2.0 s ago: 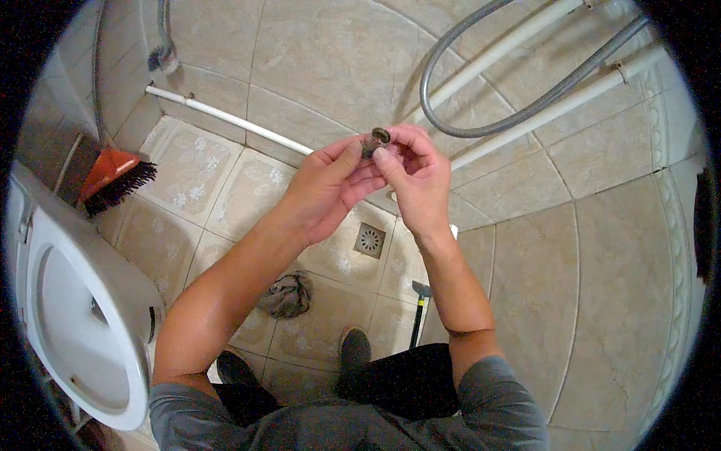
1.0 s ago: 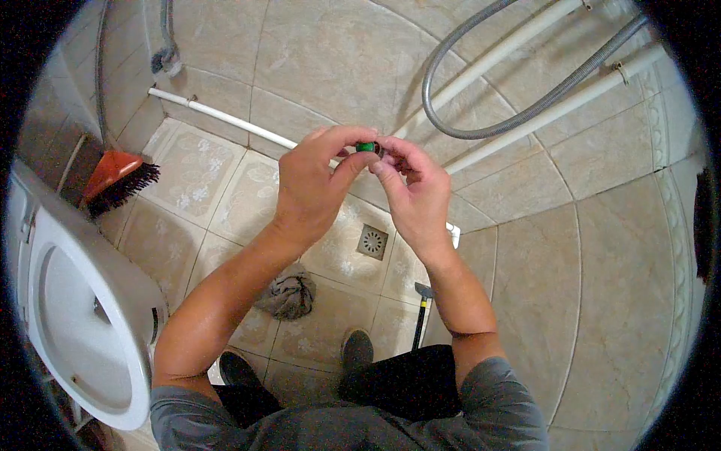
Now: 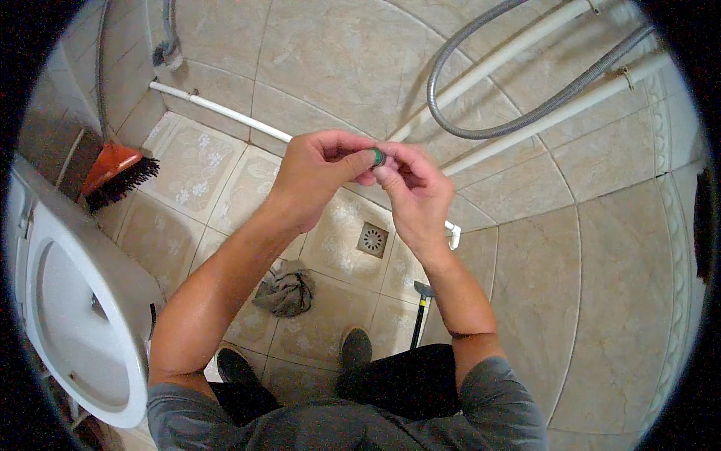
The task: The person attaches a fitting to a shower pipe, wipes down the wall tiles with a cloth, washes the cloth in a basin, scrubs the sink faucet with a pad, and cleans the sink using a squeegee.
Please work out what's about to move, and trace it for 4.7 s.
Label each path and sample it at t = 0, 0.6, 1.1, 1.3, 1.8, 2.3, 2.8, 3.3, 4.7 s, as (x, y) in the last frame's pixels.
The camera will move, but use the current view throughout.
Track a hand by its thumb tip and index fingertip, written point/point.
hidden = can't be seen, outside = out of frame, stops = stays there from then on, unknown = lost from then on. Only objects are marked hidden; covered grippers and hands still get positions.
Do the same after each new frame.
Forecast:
metal faucet aerator housing: (382, 159) (378, 158) (606, 105) (649, 79) (647, 47) hidden hidden hidden hidden
left hand: (367, 156)/(371, 146) (364, 143)/(376, 150) (289, 161)/(291, 159) (269, 184)/(266, 187) (254, 197)/(254, 200) (247, 196)/(247, 200) (252, 198)/(254, 196) (259, 200)/(259, 198) (261, 205)/(263, 205)
right hand: (378, 171)/(382, 151) (382, 168)/(383, 146) (609, 115)/(605, 102) (653, 88)/(647, 75) unknown

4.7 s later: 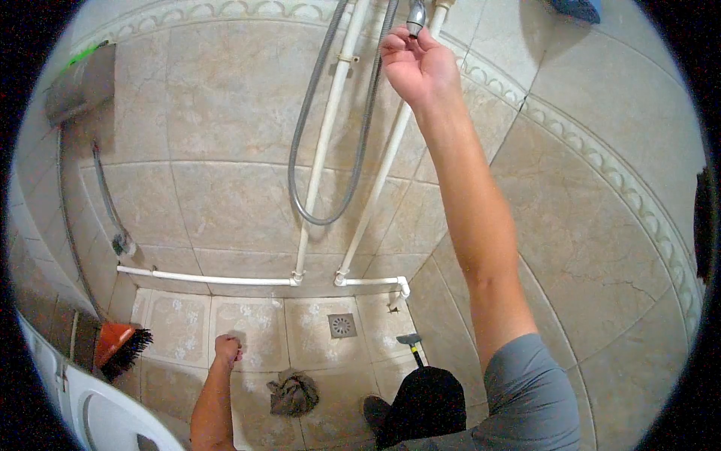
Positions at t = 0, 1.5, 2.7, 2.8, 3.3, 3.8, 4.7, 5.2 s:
gray cleaning cloth: (293, 393) (293, 393) (301, 379) (304, 378) (369, 298) (309, 319) (369, 296) (349, 335)
left hand: (238, 340)/(240, 340) (239, 341)/(240, 342) (291, 388)/(292, 371) (293, 380)/(292, 366) (281, 351)/(277, 345) (295, 352)/(294, 347) (298, 358)/(297, 350) (273, 340)/(271, 335)
right hand: (424, 33)/(409, 27) (420, 29)/(411, 23) (320, 318)/(320, 308) (317, 371)/(308, 345) (373, 295)/(376, 287) (317, 320)/(309, 311) (371, 295)/(374, 286) (354, 334)/(359, 325)

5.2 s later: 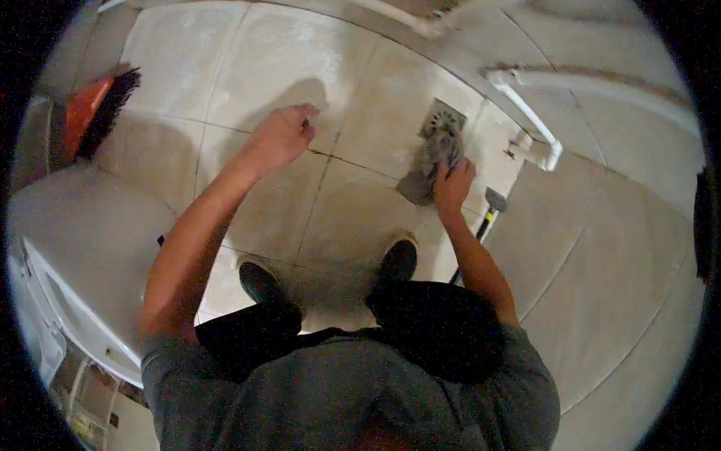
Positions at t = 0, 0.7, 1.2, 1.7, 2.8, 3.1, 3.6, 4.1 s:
gray cleaning cloth: (434, 163) (393, 195) hidden hidden hidden hidden hidden hidden
left hand: (311, 129)/(312, 114) (246, 219)/(235, 200) unknown
right hand: (440, 164)/(455, 154) (394, 210)/(393, 197) outside unknown

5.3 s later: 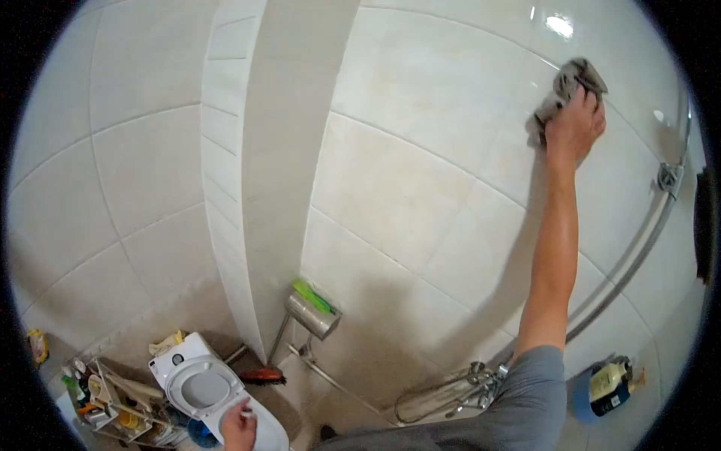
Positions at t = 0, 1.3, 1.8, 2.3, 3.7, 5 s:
gray cleaning cloth: (567, 98) (373, 100) (321, 269) (299, 428) hidden hidden
left hand: (254, 416)/(249, 402) outside outside outside unknown
right hand: (561, 107)/(575, 91) (370, 97)/(368, 79) (318, 263)/(315, 254) (283, 415)/(285, 415) unknown

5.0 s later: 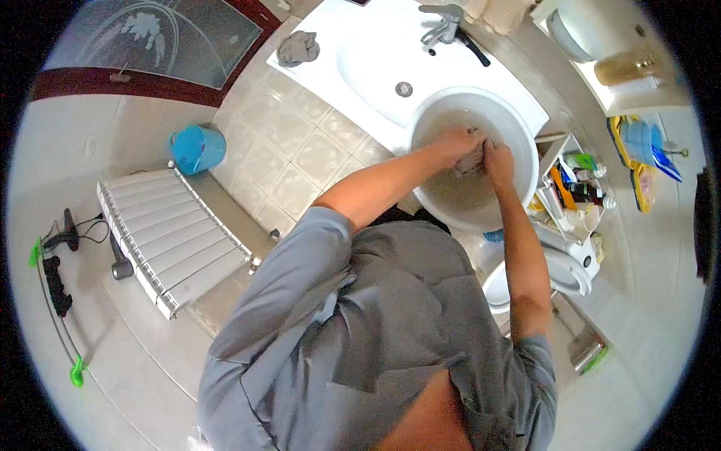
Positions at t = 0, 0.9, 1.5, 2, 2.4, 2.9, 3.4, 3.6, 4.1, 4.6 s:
gray cleaning cloth: (471, 158) (469, 143) (472, 142) (456, 143) (466, 163) (464, 145) (470, 151) (468, 169) (462, 151) (460, 147)
left hand: (478, 132)/(475, 132) (482, 128)/(492, 138) (455, 138)/(453, 135) (460, 117)/(469, 140) (481, 139)/(492, 146) (467, 118)/(475, 142) (484, 134)/(494, 145) (480, 140)/(491, 152) (465, 123)/(470, 145) (484, 139)/(494, 153)
right hand: (485, 139)/(491, 149) (474, 128)/(471, 134) (485, 162)/(488, 154) (462, 140)/(461, 138) (484, 133)/(478, 142) (467, 148)/(481, 145) (471, 140)/(472, 146) (484, 139)/(483, 145) (465, 151)/(466, 148) (476, 140)/(475, 146)

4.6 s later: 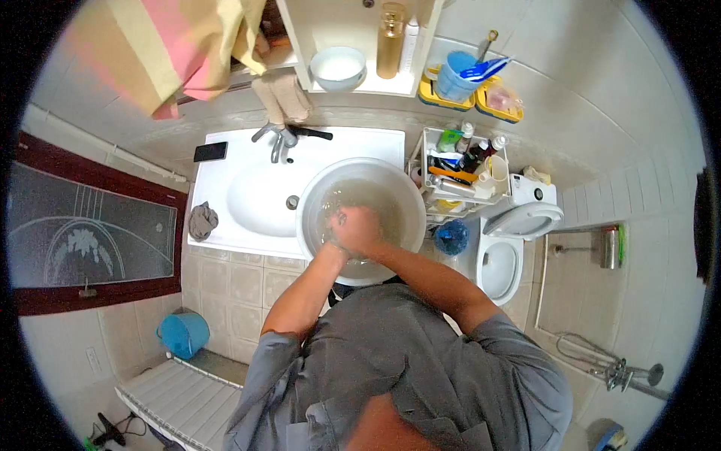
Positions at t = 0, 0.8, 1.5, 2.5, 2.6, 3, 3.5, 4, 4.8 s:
gray cleaning cloth: (336, 225) (346, 224) (356, 218) (361, 223) (363, 223) (364, 224) (359, 208) (375, 238) (362, 200)
left hand: (352, 203)/(369, 204) (338, 206)/(362, 213) (356, 219)/(345, 211) (344, 214)/(356, 190) (347, 211)/(359, 190) (359, 200)/(358, 193) (363, 201)/(350, 199) (371, 199)/(374, 189) (360, 193)/(352, 188)
right hand: (334, 215)/(341, 218) (334, 233)/(342, 227) (367, 204)/(375, 204) (372, 191)/(347, 213) (371, 195)/(349, 216) (363, 213)/(349, 221) (354, 224)/(354, 214) (357, 236)/(361, 238) (360, 213)/(365, 198)

